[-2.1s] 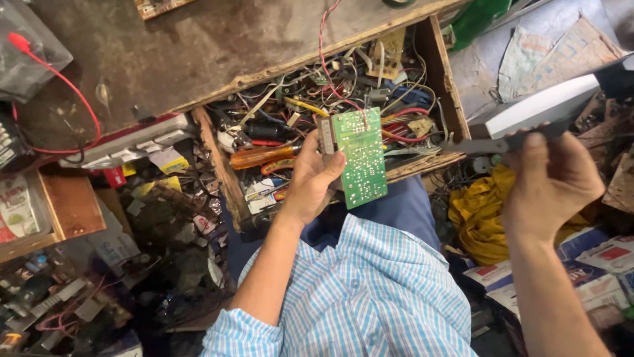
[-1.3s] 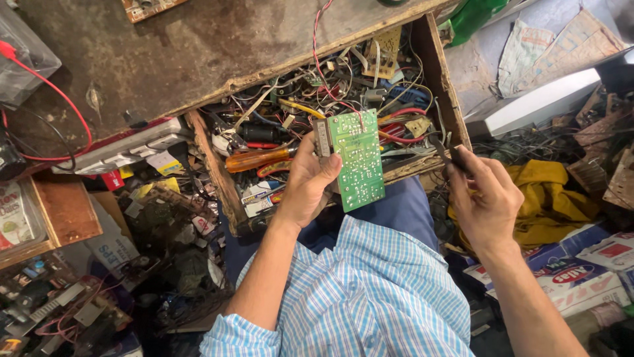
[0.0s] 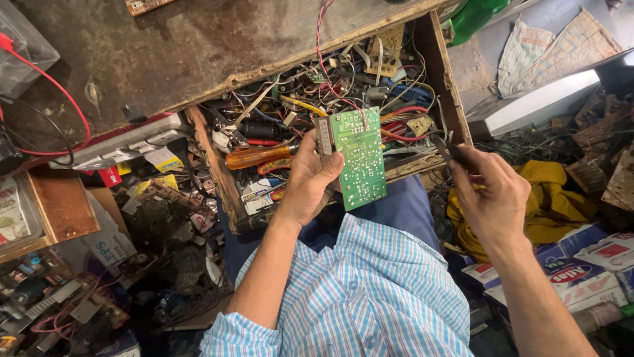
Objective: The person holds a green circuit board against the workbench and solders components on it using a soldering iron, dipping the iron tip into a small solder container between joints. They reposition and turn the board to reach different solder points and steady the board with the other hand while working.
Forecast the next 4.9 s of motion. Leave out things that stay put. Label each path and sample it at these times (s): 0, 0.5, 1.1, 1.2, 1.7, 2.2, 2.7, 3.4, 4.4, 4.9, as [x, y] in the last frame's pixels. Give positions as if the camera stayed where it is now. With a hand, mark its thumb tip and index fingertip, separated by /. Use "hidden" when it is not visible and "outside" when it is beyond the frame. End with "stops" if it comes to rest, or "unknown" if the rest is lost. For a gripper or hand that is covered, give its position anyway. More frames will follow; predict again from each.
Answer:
green circuit board: [358, 158] [362, 157] [364, 154] [366, 153] [374, 154] [361, 155] [356, 155] [359, 156] [294, 134] [287, 107]
folding metal knife: [448, 153] [450, 151] [454, 148] [460, 151] [466, 149] [456, 146] outside outside stops
wooden tool drawer: [329, 127] [329, 127] [329, 127] [329, 127] [329, 127] [329, 127] [329, 127] [329, 127] [300, 117] [299, 93]
left hand: [339, 155]/[339, 130] [344, 155]/[343, 130] [346, 152]/[345, 127] [348, 150]/[346, 127] [355, 151]/[353, 127] [340, 150]/[341, 124] [332, 149]/[334, 125] [334, 149]/[335, 126] [253, 123]/[270, 82] [240, 92]/[262, 63]
right hand: [453, 163]/[460, 146] [456, 166]/[461, 146] [456, 162]/[470, 134] [458, 162]/[480, 132] [466, 162]/[471, 144] [462, 161]/[465, 142] outside unknown

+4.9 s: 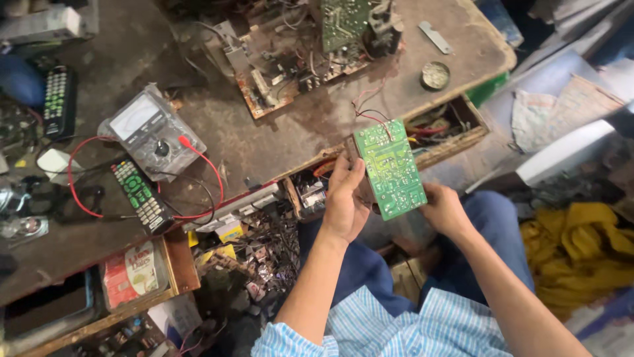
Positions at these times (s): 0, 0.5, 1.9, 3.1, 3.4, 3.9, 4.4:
green circuit board: [389, 169] [385, 152] [388, 162] [338, 122] [340, 122] [342, 118] [344, 118]
wooden tool drawer: [384, 161] [398, 148] [396, 152] [407, 151] [400, 160] [403, 151] [407, 162]
yellow-handled tool: [383, 167] [383, 167] [513, 184] hidden hidden hidden [398, 157]
left hand: [359, 161]/[367, 142] [361, 148]/[359, 130] [371, 162]/[364, 141] [326, 137]/[320, 105] [323, 133]/[320, 100] [325, 130]/[324, 98] [327, 130]/[327, 98]
right hand: [398, 189]/[397, 173] [373, 147]/[366, 140] [506, 192]/[488, 200] [391, 160]/[393, 144] [360, 160]/[359, 150] [395, 190]/[391, 190] [408, 210]/[415, 214]

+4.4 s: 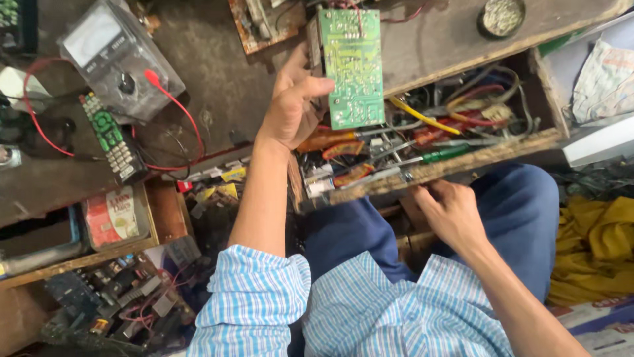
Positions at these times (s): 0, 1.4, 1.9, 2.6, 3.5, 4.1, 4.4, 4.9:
green circuit board: [352, 68] [364, 94] [360, 76] [357, 72] [351, 71] [354, 71] [356, 77] [362, 90]
wooden tool drawer: [426, 134] [420, 155] stops
metal tweezers: [374, 178] [402, 206] [496, 172] hidden hidden hidden [556, 187] hidden
long red-handled screwdriver: [416, 142] [416, 142] [416, 142] [416, 142] [416, 142] [416, 142] [416, 142] [386, 152]
left hand: [327, 83]/[334, 36] [334, 85]/[341, 66] [334, 86]/[337, 39] [331, 86]/[336, 37] [329, 77]/[337, 35] [329, 83]/[335, 37] [330, 80]/[335, 40] [333, 79]/[338, 69]
right hand: [415, 188]/[423, 192] [381, 244]/[387, 209] [514, 173]/[508, 168] [598, 177]/[596, 181] outside [611, 215]/[619, 216] [529, 198]/[543, 194] [400, 167]/[393, 162]

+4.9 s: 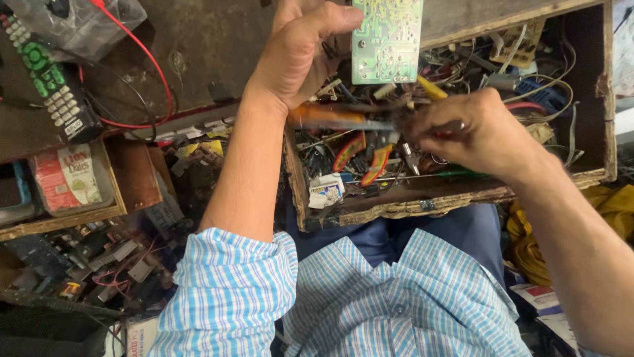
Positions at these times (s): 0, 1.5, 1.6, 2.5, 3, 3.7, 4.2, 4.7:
green circuit board: [386, 38] [386, 53] [387, 49] [391, 43] [390, 39] [375, 33] [405, 135] [412, 140]
thin metal needle file: hidden hidden hidden hidden hidden [512, 172] outside outside
long red-handled screwdriver: [411, 127] [435, 135] stops
left hand: [350, 19]/[357, 5] [357, 14]/[373, 7] [359, 12]/[373, 2] [359, 16]/[373, 1] [359, 19]/outside [345, 67]/outside [385, 159]/[375, 95] [393, 161]/[386, 97]
right hand: [416, 142]/[409, 135] [541, 162]/[543, 150] [533, 170]/[537, 157] [382, 192]/[375, 172] [349, 155]/[346, 146] [514, 176]/[523, 158] outside outside

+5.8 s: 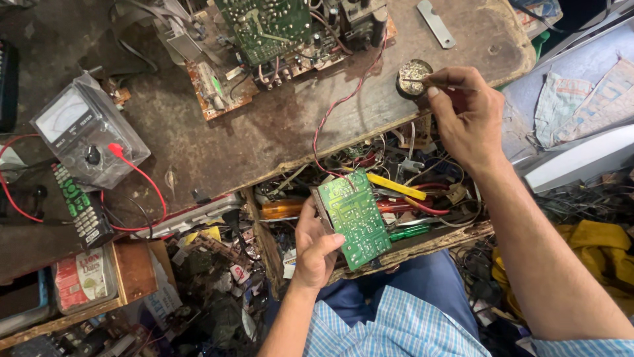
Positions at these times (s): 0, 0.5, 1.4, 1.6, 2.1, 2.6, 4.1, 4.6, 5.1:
green circuit board: [354, 219] [354, 219] [355, 221] [356, 222] [356, 221] [357, 221] [383, 232] stops
thin metal needle file: [436, 82] [448, 77] [489, 68] [510, 59] [460, 77] [446, 80] [409, 255] [404, 255] [404, 249]
left hand: [338, 239]/[333, 187] [338, 239]/[332, 186] [338, 240]/[333, 185] [339, 240]/[334, 186] [339, 240]/[334, 187] [340, 240]/[336, 187] [363, 253]/[359, 203] stops
right hand: [433, 86]/[437, 76] [444, 78]/[447, 69] [490, 74]/[497, 53] [484, 68]/[485, 58] [449, 80]/[457, 69] [435, 85]/[443, 75] [411, 258]/[410, 246] [406, 260]/[406, 248] [409, 254]/[408, 242]

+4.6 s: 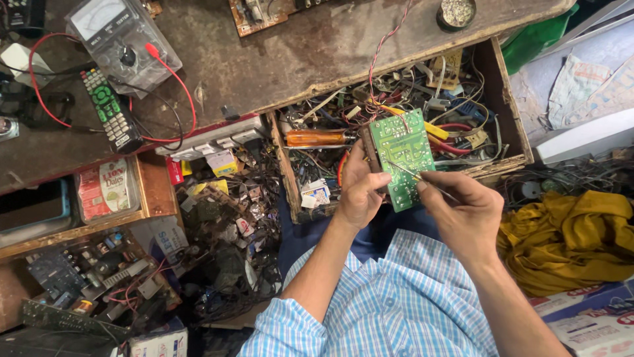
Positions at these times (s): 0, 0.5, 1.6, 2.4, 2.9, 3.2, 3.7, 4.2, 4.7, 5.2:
green circuit board: [404, 160] [404, 160] [405, 159] [406, 159] [405, 160] [405, 159] [405, 160] [405, 158] [369, 109] [355, 40]
thin metal needle file: [423, 180] [423, 175] [421, 169] [419, 169] [419, 175] [419, 177] [423, 181] [427, 178] [475, 130] hidden
left hand: [384, 177]/[381, 131] [384, 177]/[382, 134] [386, 176]/[384, 133] [386, 177]/[384, 133] [385, 177]/[384, 135] [386, 177]/[384, 133] [385, 177]/[383, 135] [387, 177]/[383, 133] [348, 131]/[349, 78] [336, 56]/[334, 10]
right hand: [424, 185]/[425, 174] [428, 179]/[427, 169] [424, 175]/[426, 165] [422, 177]/[423, 165] [423, 183]/[424, 170] [423, 185]/[424, 172] [425, 186]/[425, 174] [435, 179]/[431, 172] [475, 151]/[484, 134] [411, 202]/[411, 199]

